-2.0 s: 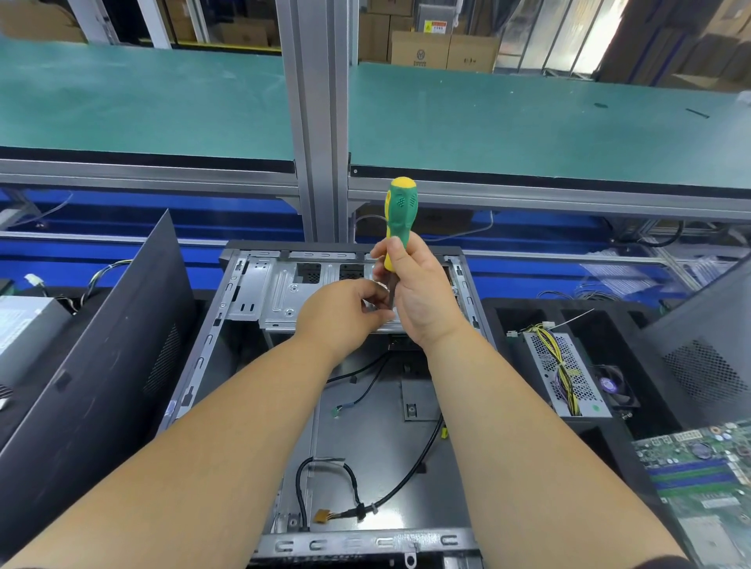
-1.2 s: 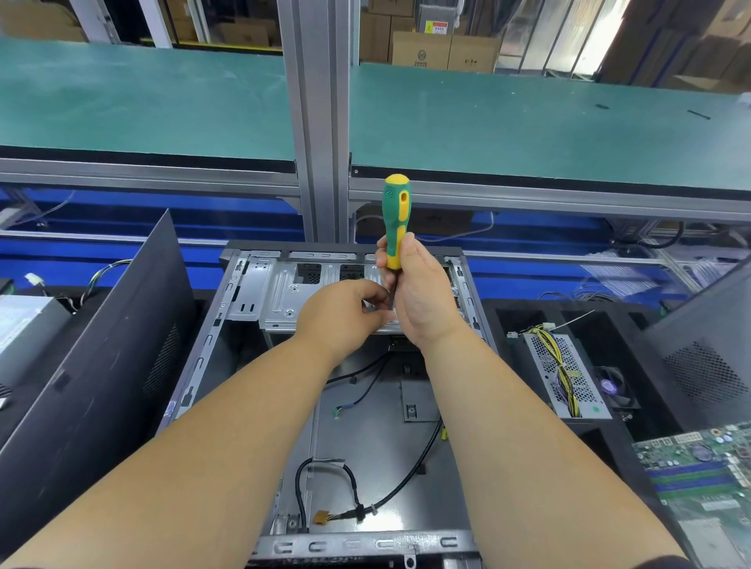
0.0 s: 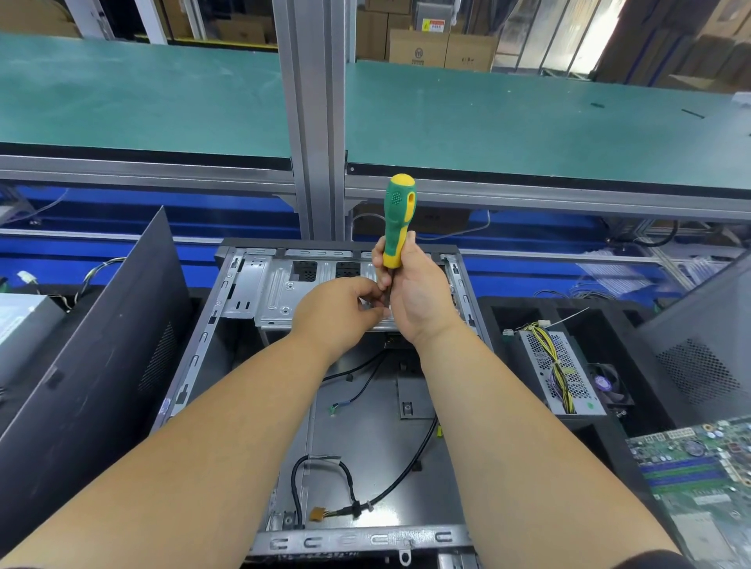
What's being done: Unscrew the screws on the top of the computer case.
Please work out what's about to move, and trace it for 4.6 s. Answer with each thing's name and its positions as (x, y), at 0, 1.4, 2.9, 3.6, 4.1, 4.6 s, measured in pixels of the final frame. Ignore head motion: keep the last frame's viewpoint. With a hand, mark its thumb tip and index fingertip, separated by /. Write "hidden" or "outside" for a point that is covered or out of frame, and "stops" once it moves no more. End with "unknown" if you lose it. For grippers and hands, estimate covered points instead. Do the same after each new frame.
left hand: (384, 309)/(383, 306) (359, 307)/(378, 284) (393, 310)/(387, 301) stops
right hand: (409, 231)/(375, 244) (405, 235)/(391, 241) (406, 233)/(384, 231) (403, 233)/(372, 240) (408, 233)/(378, 241) (398, 235)/(390, 240)

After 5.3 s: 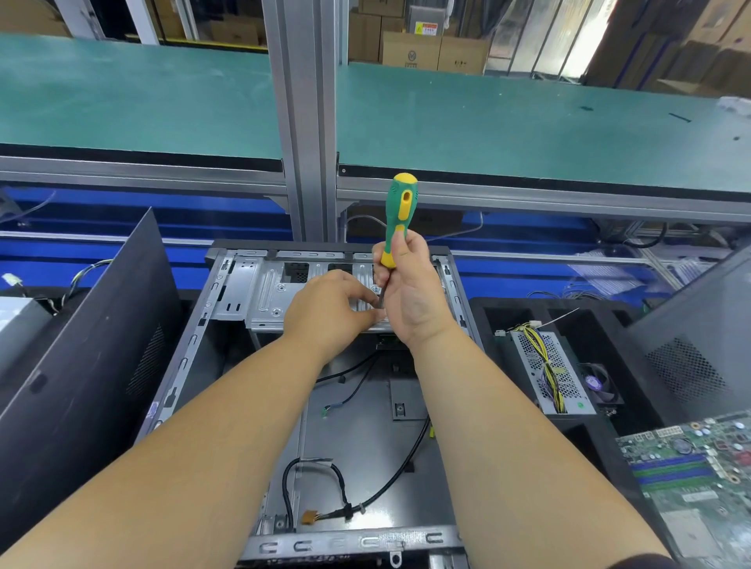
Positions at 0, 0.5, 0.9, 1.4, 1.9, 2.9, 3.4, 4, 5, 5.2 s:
green and yellow screwdriver: (397, 229) (383, 231) (397, 229) (409, 229) (401, 237) (489, 274) (632, 449) outside (661, 442) (546, 446)
left hand: (383, 310)/(377, 304) (381, 311)/(377, 302) (382, 309)/(377, 302) (382, 316)/(380, 301) (385, 311)/(379, 306) (351, 298)/(355, 309) (508, 452)/(510, 464) (678, 543)/(652, 523) (446, 429)/(450, 443) (286, 442)/(291, 450)
right hand: (393, 233)/(382, 235) (397, 234)/(360, 246) (384, 239)/(379, 247) (387, 246)/(411, 225) (375, 235)/(410, 206) (501, 247)/(496, 261) (672, 445)/(644, 456) outside (632, 487)/(642, 473) (526, 484)/(538, 482)

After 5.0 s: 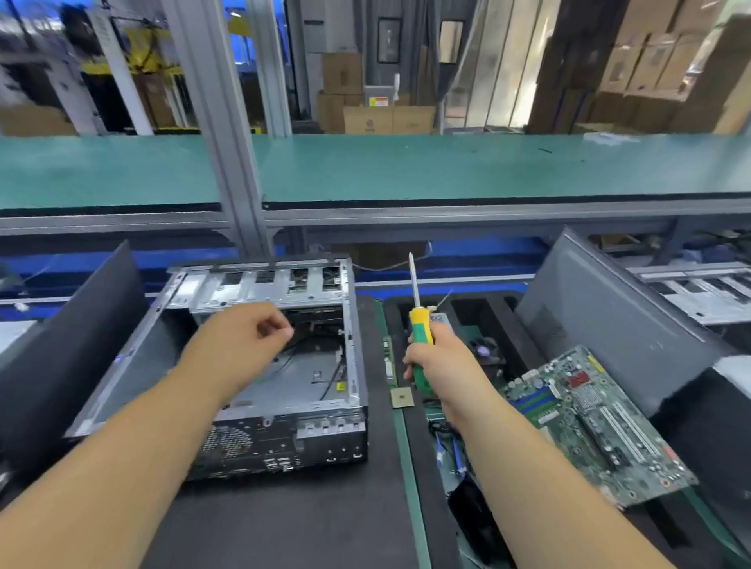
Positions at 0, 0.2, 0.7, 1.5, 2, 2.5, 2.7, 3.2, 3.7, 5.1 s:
green and yellow screwdriver: (420, 328) (356, 341) (293, 377) (280, 461) (349, 406) (356, 414) (355, 428) (272, 470) (228, 493) (402, 412)
open computer case: (252, 366) (252, 366) (244, 369) (263, 413) (262, 416) (265, 416) (277, 418) (262, 418) (263, 426) (281, 429)
left hand: (289, 332)/(288, 337) (195, 353)/(197, 355) (161, 429)/(145, 428) (141, 461)/(123, 457) (160, 466)/(95, 446) (227, 464)/(148, 434) (220, 470)/(159, 427) (138, 462)/(126, 390) (131, 437)/(134, 364) (208, 542)/(196, 529)
right hand: (408, 360)/(410, 348) (346, 366)/(351, 362) (297, 402)/(298, 405) (285, 501)/(296, 500) (378, 433)/(342, 424) (362, 472)/(351, 425) (355, 488)/(351, 440) (250, 534)/(273, 482) (192, 559)/(234, 512) (397, 446)/(413, 422)

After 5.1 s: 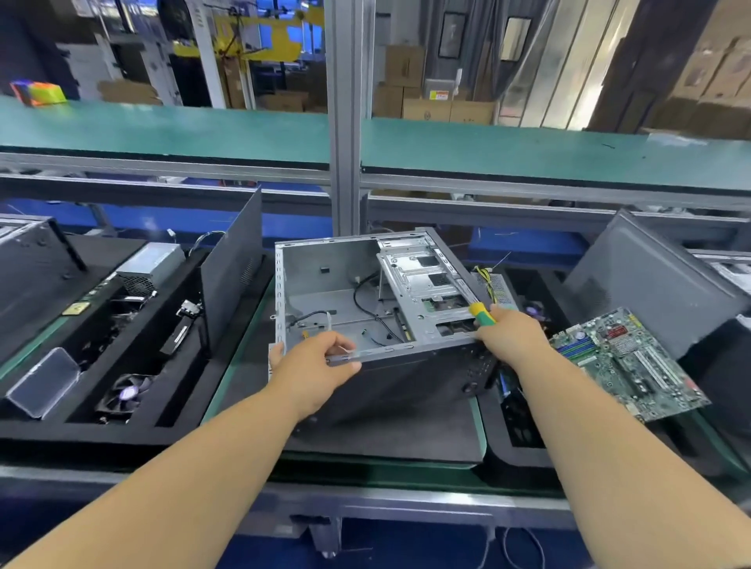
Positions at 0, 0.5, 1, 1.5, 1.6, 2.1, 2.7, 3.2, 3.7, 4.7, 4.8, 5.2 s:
green and yellow screwdriver: (481, 313) (469, 332) (424, 352) (385, 336) (396, 322) (466, 271) (473, 260) (479, 270) (470, 288) (443, 294) (436, 280) (375, 246)
open computer case: (378, 328) (370, 323) (357, 317) (350, 311) (357, 314) (367, 317) (376, 315) (376, 313) (370, 310) (364, 306) (363, 304) (358, 302)
left hand: (358, 359)/(349, 353) (328, 345)/(321, 335) (302, 314)/(295, 311) (283, 294)/(283, 280) (283, 293)/(281, 266) (310, 304)/(263, 277) (343, 326)/(293, 298) (314, 323)/(280, 297) (285, 297)/(270, 271) (280, 292)/(272, 260) (278, 294)/(268, 259) (277, 293)/(265, 261)
right hand: (477, 334)/(487, 324) (464, 348)/(480, 334) (420, 373)/(429, 374) (370, 357)/(378, 363) (386, 347)/(384, 348) (458, 287)/(458, 288) (467, 271)/(473, 276) (469, 282)/(479, 282) (457, 300)/(472, 295) (436, 303)/(450, 308) (431, 289)/(437, 294) (377, 254)/(383, 246)

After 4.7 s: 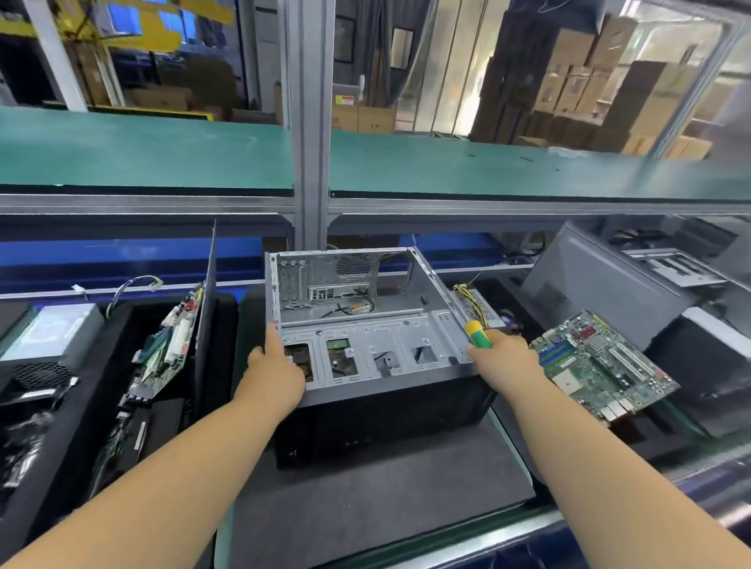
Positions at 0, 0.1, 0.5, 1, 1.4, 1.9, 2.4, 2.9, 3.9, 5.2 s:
green and yellow screwdriver: (476, 334) (469, 321) (404, 294) (399, 274) (381, 286) (370, 279) (363, 285) (361, 287) (358, 287) (352, 286)
left hand: (290, 361)/(268, 321) (286, 363)/(263, 321) (286, 363)/(260, 324) (293, 374)/(278, 338) (299, 378)/(295, 340) (358, 353)/(354, 342) (353, 352)/(353, 346) (353, 352)/(353, 347) (351, 352)/(350, 346) (357, 347)/(356, 346)
right hand: (474, 346)/(483, 347) (467, 332)/(472, 336) (408, 303)/(413, 293) (394, 264)/(400, 254) (368, 273)/(374, 258) (361, 265)/(368, 250) (352, 275)/(358, 258) (355, 285)/(347, 254) (349, 277)/(339, 263) (346, 254)/(333, 245)

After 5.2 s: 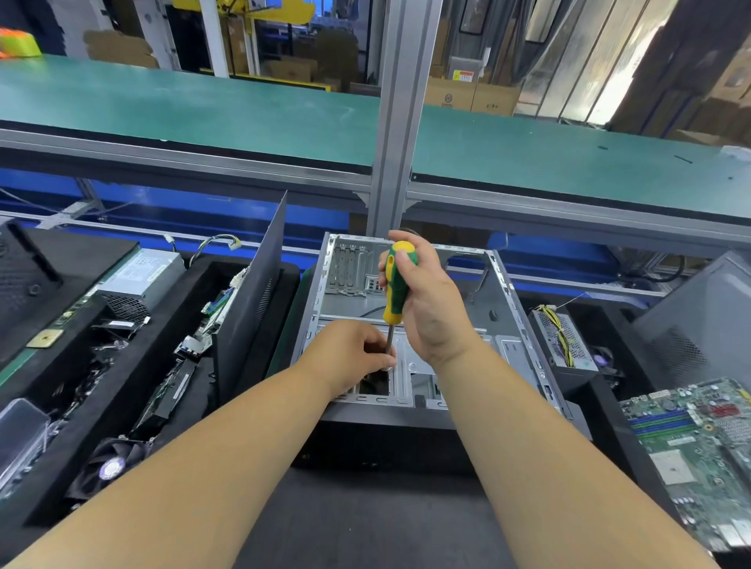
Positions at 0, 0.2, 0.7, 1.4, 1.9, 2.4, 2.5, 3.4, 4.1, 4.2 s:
right hand: (397, 254)/(385, 239) (389, 252)/(389, 259) (401, 238)/(369, 260) (398, 248)/(375, 253) (408, 246)/(392, 248) (396, 250)/(396, 257) (400, 247)/(394, 257) (391, 247)/(398, 251) stops

